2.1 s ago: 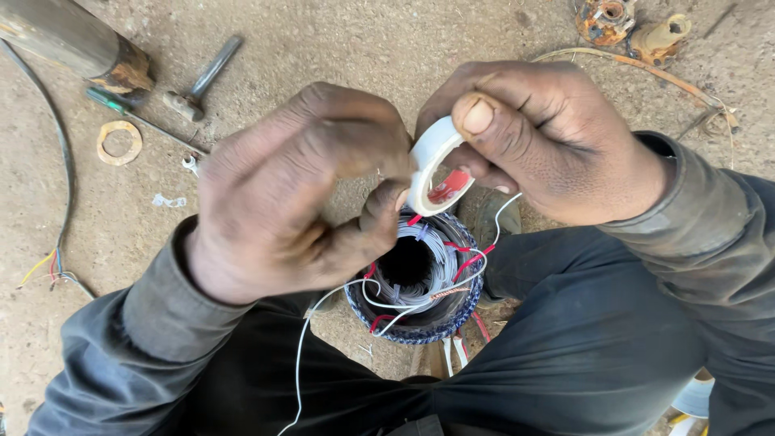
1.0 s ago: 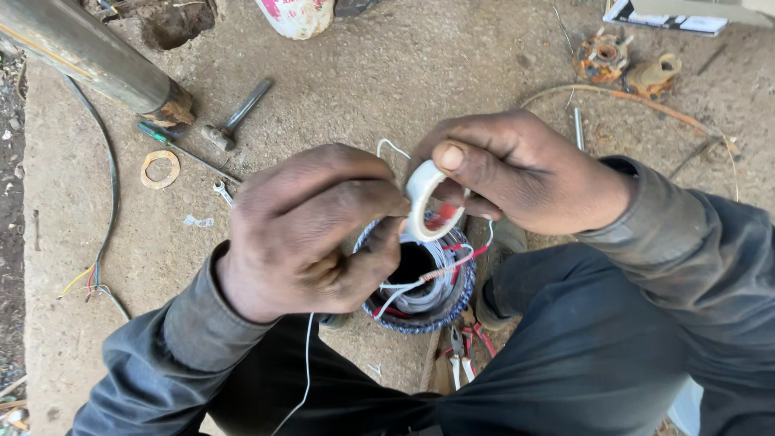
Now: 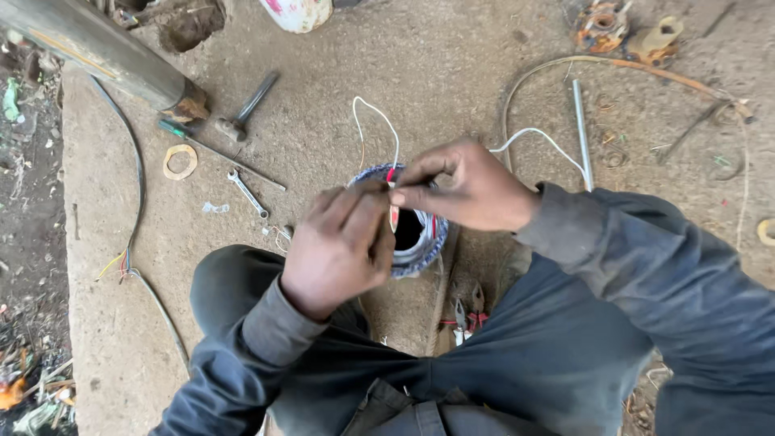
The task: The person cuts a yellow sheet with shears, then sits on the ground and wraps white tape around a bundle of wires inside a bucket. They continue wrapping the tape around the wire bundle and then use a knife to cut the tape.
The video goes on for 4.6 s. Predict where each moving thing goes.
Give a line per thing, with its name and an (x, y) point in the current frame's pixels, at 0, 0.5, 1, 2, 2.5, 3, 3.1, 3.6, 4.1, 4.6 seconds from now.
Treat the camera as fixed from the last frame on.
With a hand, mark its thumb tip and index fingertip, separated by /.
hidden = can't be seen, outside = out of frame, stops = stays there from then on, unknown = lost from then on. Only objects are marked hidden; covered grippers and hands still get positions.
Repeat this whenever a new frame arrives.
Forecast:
white tape roll: (394, 211) (396, 223) (395, 190) (378, 176) (380, 182) (382, 172) (386, 168) (409, 172) (401, 194) (422, 212)
spliced white wires: (391, 190) (386, 212) (390, 208) (389, 205) (390, 210) (380, 202) (390, 197) (391, 202) (393, 213) (390, 207)
left hand: (383, 224)/(384, 197) (385, 237)/(387, 215) (388, 219)/(391, 206) (397, 206)/(386, 197) (384, 236)/(405, 227) (360, 233)/(378, 201) (374, 222)/(385, 198) (391, 212)/(363, 170) (408, 225)/(382, 169) (389, 237)/(416, 170)
right hand: (398, 209)/(395, 198) (398, 220)/(396, 216) (413, 212)/(413, 198) (393, 199)/(379, 194) (395, 195)/(379, 192) (394, 191)/(382, 188) (400, 194)/(384, 188) (431, 218)/(416, 199) (433, 221)/(435, 204) (428, 204)/(422, 190)

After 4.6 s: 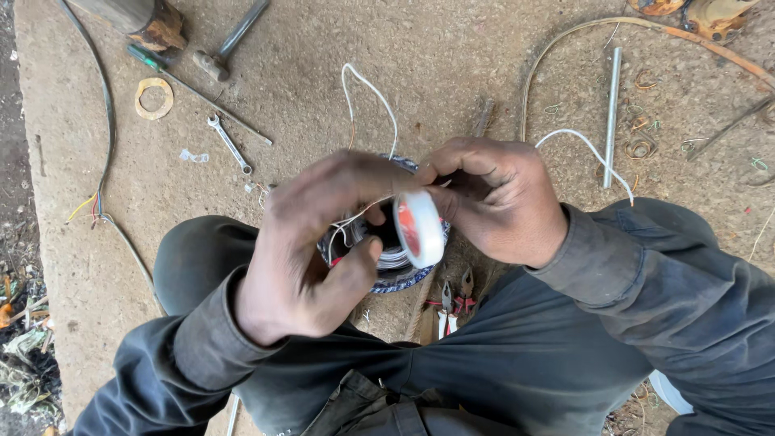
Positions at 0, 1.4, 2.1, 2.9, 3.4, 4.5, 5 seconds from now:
white tape roll: (419, 228) (405, 146) (437, 186) (425, 145) (416, 125) (420, 136) (382, 177)
spliced white wires: (381, 201) (408, 185) (412, 179) (431, 187) (433, 175) (396, 184) (378, 195)
left hand: (375, 248)/(417, 177) (380, 227)/(391, 175) (394, 211)/(399, 168) (391, 228)/(409, 181) (436, 156)/(410, 145) (400, 181)/(380, 113) (410, 222)/(374, 125)
right hand: (427, 199)/(422, 181) (415, 197)/(421, 170) (466, 174)/(450, 188) (434, 188)/(445, 167) (438, 178)/(450, 165) (442, 178)/(439, 160) (434, 169)/(426, 157)

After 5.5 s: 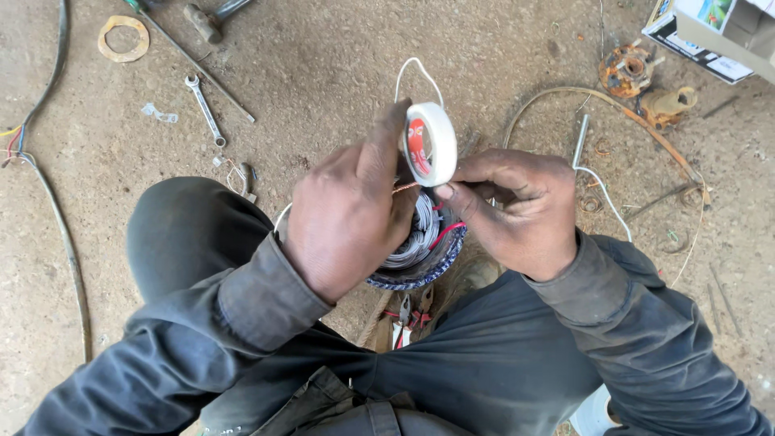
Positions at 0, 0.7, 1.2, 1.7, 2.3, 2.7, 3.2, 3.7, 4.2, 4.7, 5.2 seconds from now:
white tape roll: (429, 144) (417, 196) (437, 143) (426, 225) (433, 141) (440, 227) (441, 148) (430, 216) (441, 144) (408, 197) (421, 168)
spliced white wires: (407, 187) (435, 178) (415, 190) (431, 180) (412, 195) (400, 205) (420, 193) (404, 195) (422, 189) (378, 207) (411, 192)
left hand: (409, 188)/(397, 93) (435, 238)/(446, 198) (457, 206)/(411, 97) (436, 279)/(441, 194) (444, 190)/(411, 138) (438, 295)/(438, 198) (413, 196)/(414, 100) (431, 250)/(436, 169) (427, 185)/(417, 95) (433, 236)/(415, 136) (406, 176)/(378, 97)
right hand: (446, 190)/(446, 180) (451, 182)/(450, 168) (458, 188)/(461, 174) (444, 184)/(442, 172) (454, 188)/(455, 177) (453, 188)/(447, 176) (459, 191)/(459, 175) (451, 183)/(450, 170) (461, 185)/(463, 172) (441, 189)/(440, 175) (448, 193)/(449, 180)

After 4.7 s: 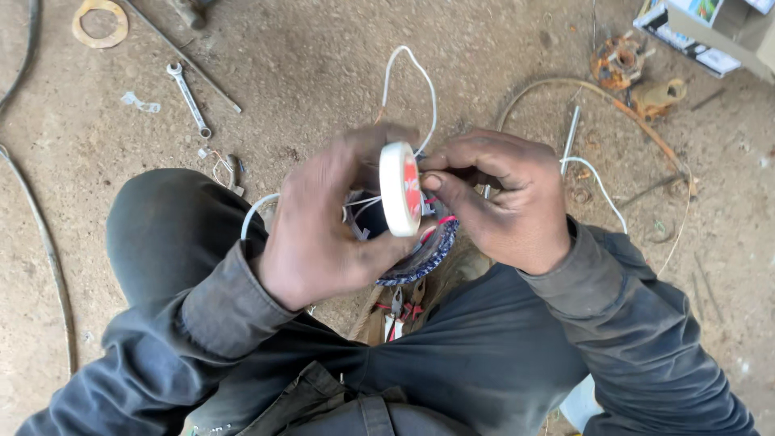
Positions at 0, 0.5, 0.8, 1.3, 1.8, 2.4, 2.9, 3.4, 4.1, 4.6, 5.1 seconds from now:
white tape roll: (401, 189) (414, 159) (409, 145) (403, 129) (415, 192) (410, 135) (414, 213) (417, 144) (413, 225) (420, 153) (392, 221)
spliced white wires: (371, 200) (404, 184) (410, 184) (405, 183) (399, 183) (408, 174) (415, 167) (405, 184) (409, 183) (402, 189) (406, 179)
left hand: (427, 229)/(408, 126) (399, 168)/(369, 85) (417, 194)/(390, 78) (436, 173)/(422, 127) (423, 267)/(422, 212) (428, 191)/(419, 136) (402, 231)/(428, 188) (398, 200)/(393, 85) (386, 245)/(424, 190) (398, 192)/(409, 114) (400, 229)/(412, 164)

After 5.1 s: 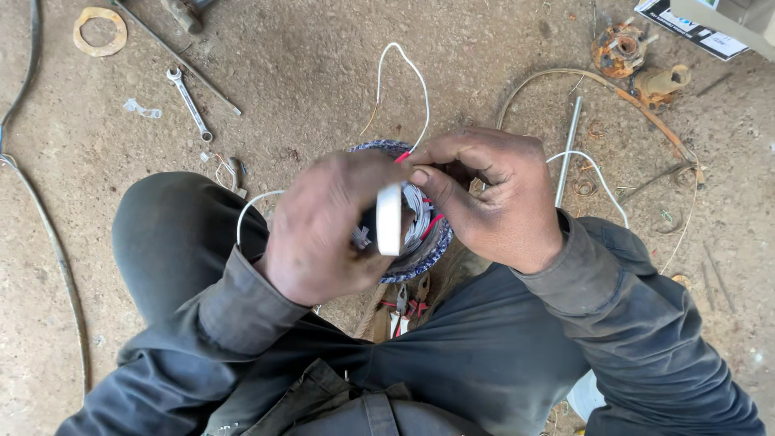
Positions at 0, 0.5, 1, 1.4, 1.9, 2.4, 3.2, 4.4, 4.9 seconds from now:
white tape roll: (389, 219) (403, 151) (371, 152) (412, 196) (395, 155) (402, 170) (409, 153) (402, 204) (403, 173)
left hand: (399, 227)/(406, 162) (395, 167)/(368, 79) (414, 194)/(398, 107) (433, 223)/(417, 144) (369, 213)/(370, 145) (375, 230)/(361, 188) (423, 144)/(352, 194) (403, 218)/(407, 147) (420, 196)/(364, 105)
right hand: (421, 174)/(419, 162) (436, 180)/(431, 165) (421, 174)/(419, 161) (431, 177)/(428, 165) (425, 194)/(431, 174) (423, 181)/(434, 168) (430, 184)/(443, 166) (423, 169)/(417, 153) (439, 172)/(434, 159)

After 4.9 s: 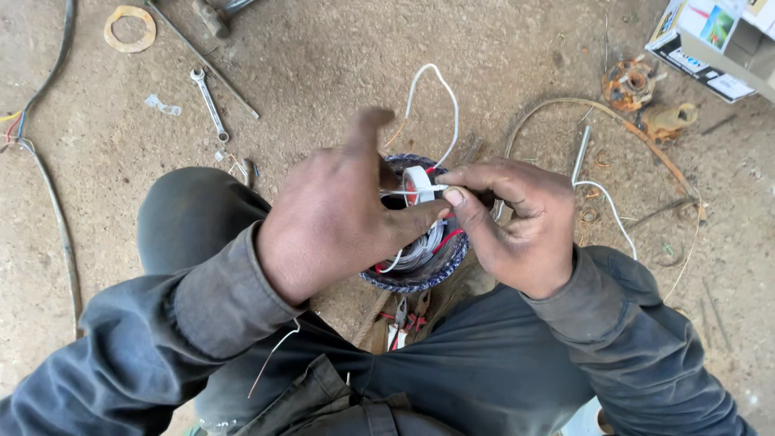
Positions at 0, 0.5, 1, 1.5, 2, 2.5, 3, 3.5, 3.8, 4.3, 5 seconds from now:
white tape roll: (418, 188) (424, 153) (398, 169) (413, 197) (420, 156) (434, 176) (423, 217) (460, 173) (432, 239) (453, 170) (468, 164)
spliced white wires: (430, 189) (427, 193) (414, 184) (421, 185) (430, 188) (418, 203) (431, 204) (435, 207) (443, 212) (435, 208) (443, 205)
left hand: (434, 211)/(385, 120) (432, 200)/(404, 91) (413, 210)/(393, 135) (433, 230)/(439, 192) (430, 194)/(416, 120) (424, 229)/(422, 202) (418, 243)/(395, 229) (437, 234)/(419, 247) (443, 257)/(406, 253) (440, 237)/(409, 217) (450, 223)/(434, 208)
right hand: (453, 189)/(449, 177) (448, 197)/(448, 189) (432, 189)/(427, 176) (444, 189)/(436, 177) (453, 194)/(448, 182) (439, 221)/(435, 197) (478, 230)/(462, 231) (453, 224)/(451, 203) (473, 256)/(454, 257) (453, 209)/(441, 195) (459, 207)/(455, 187)

